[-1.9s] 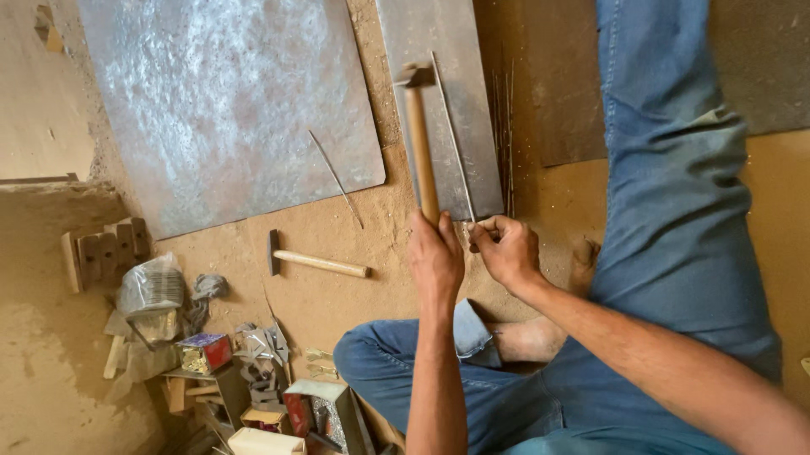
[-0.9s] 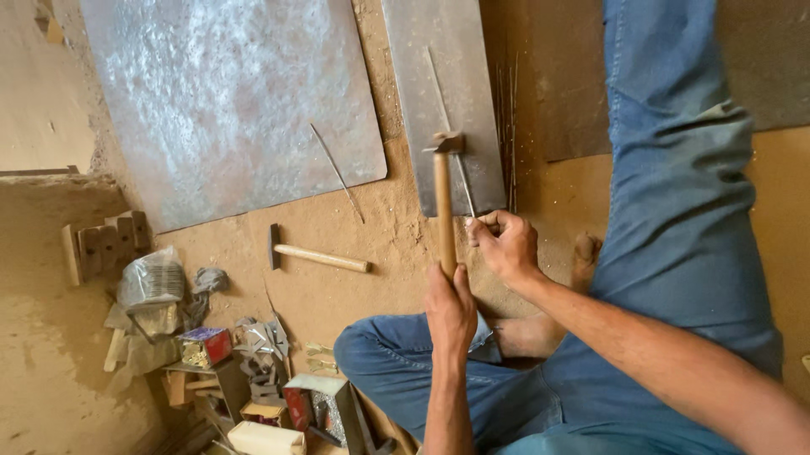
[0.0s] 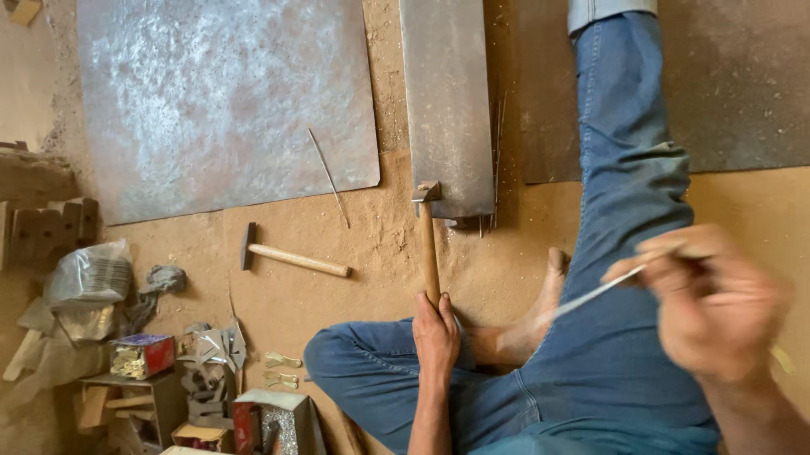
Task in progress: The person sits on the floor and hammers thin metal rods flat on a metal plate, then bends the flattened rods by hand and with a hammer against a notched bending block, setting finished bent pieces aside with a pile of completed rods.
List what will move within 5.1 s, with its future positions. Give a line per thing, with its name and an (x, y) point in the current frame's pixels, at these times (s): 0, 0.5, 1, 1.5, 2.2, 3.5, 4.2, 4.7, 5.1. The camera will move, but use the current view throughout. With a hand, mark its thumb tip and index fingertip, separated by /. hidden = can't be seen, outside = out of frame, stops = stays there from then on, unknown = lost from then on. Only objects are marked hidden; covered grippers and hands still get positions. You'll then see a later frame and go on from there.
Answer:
large wooden-handled hammer: (429, 257) (428, 257) (412, 253) (401, 206) (398, 178) (425, 208) (416, 172) (236, 280) (365, 211)
thin metal rod: (589, 297) (478, 237) (448, 194) (444, 197) (446, 197) (444, 197) (443, 198) (450, 194) (445, 186)
left hand: (444, 294)/(433, 296) (444, 297)/(435, 300) (433, 303)/(423, 304) (429, 254)/(419, 254) (421, 231)/(412, 233) (436, 257)/(415, 251) (428, 230)/(417, 231) (334, 205)/(334, 207) (417, 259)/(413, 255)
right hand: (640, 265)/(638, 265) (482, 293)/(482, 294) (452, 246)/(458, 251) (444, 247)/(452, 255) (447, 247)/(451, 256) (442, 244)/(449, 253) (444, 246)/(450, 256) (451, 252)/(453, 256) (444, 245)/(446, 248)

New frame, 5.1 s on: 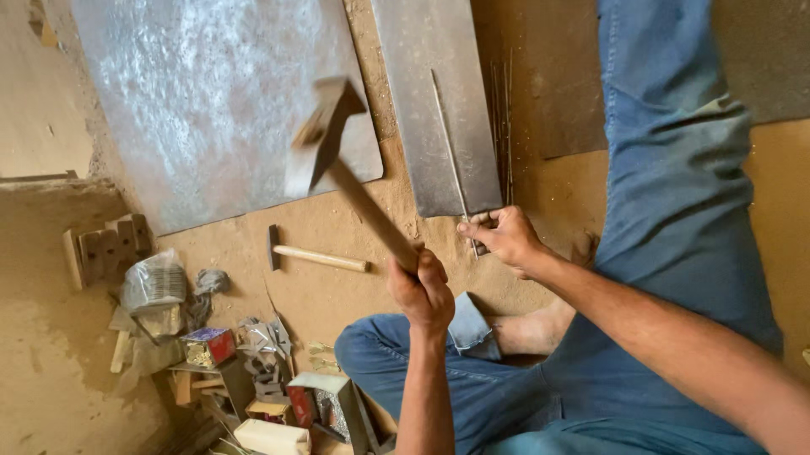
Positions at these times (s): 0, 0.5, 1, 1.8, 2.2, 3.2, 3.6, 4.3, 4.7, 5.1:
large wooden-handled hammer: (367, 209) (401, 239) (436, 223) (393, 144) (422, 199) (408, 204) (444, 245) (449, 312) stops
thin metal rod: (334, 172) (334, 172) (334, 172) (334, 172) (334, 172) (334, 172) (334, 172) (334, 172) (332, 167) (436, 155)
left hand: (427, 253)/(424, 247) (439, 265)/(430, 267) (456, 282)/(447, 280) (432, 213)/(422, 215) (448, 244)/(434, 241) (441, 262)/(431, 261) (460, 292)/(446, 286) (398, 269)/(388, 263) (368, 204)/(342, 196) (475, 222)/(446, 207)
right hand: (460, 228)/(463, 231) (457, 223)/(460, 228) (457, 223)/(462, 228) (461, 220)/(463, 229) (462, 219)/(462, 227) (462, 217)/(464, 226) (462, 217)/(465, 224) (532, 202)/(549, 189) (547, 180)/(546, 178) (506, 225)/(497, 223)

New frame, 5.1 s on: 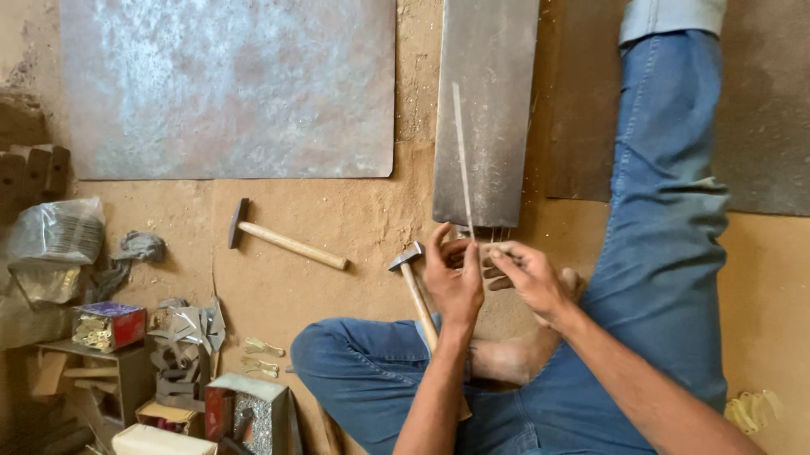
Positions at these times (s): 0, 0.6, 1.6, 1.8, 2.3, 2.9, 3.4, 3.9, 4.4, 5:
large wooden-handled hammer: (425, 322) (418, 330) (433, 282) (404, 274) (428, 214) (425, 178) (335, 300) (386, 170) (433, 235) (437, 206)
thin metal rod: (464, 171) (465, 173) (469, 163) (468, 165) (467, 165) (465, 165) (621, 246) (487, 335) (474, 192) (470, 191)
left hand: (472, 245)/(446, 225) (435, 338)/(412, 315) (446, 312)/(434, 307) (432, 300)/(423, 297) (444, 259)/(429, 257) (443, 222)/(429, 223) (375, 300)/(378, 306) (375, 160)/(389, 164) (441, 277)/(434, 276) (444, 267)/(434, 263)
right hand: (497, 255)/(487, 252) (467, 250)/(459, 247) (458, 240)/(451, 245) (457, 241)/(450, 245) (456, 245)/(451, 249) (458, 244)/(452, 250) (659, 264)/(666, 259) (512, 392)/(499, 383) (457, 247)/(456, 250) (452, 246)/(451, 249)

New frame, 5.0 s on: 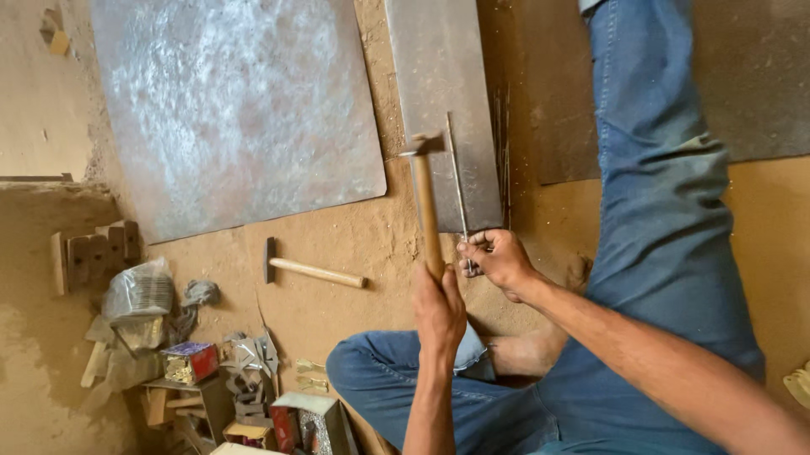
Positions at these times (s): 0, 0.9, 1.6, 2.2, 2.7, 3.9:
large wooden-handled hammer: (428, 215) (405, 188) (432, 177) (406, 210) (437, 220) (429, 243)
left hand: (450, 271)/(440, 268) (438, 245)/(426, 240) (447, 237)/(438, 237) (439, 246)/(426, 246) (455, 285)/(443, 280) (460, 283)/(449, 277)

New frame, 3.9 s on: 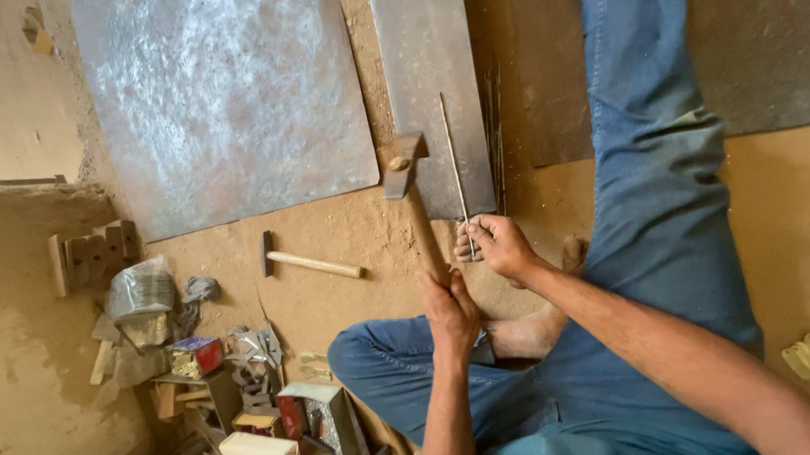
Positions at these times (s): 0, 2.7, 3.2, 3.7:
large wooden-handled hammer: (423, 230) (388, 448) stops
small hammer with slim dark head and pale handle: (310, 263) (310, 263) (290, 255) (301, 247)
left hand: (456, 269)/(446, 264) (351, 275)/(331, 272) (336, 246)/(303, 260) (339, 237)/(349, 239)
right hand: (470, 227)/(461, 236) outside outside (549, 210)/(534, 188)

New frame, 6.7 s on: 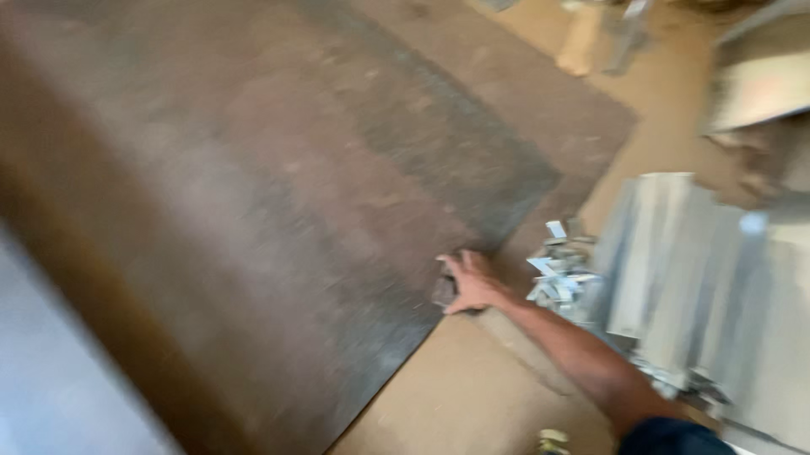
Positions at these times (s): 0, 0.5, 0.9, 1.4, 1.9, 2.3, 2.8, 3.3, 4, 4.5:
notched metal bending block: (449, 288) outside outside stops
bunch of thin metal rods: hidden hidden hidden outside outside outside outside outside (370, 342) (379, 349)
right hand: (448, 314)/(439, 256) outside outside (271, 434)/(280, 445) (240, 445)/(248, 448) outside/(235, 436) outside/(212, 425) (231, 450)/(218, 418) (361, 343)/(363, 328) (378, 345)/(383, 341)

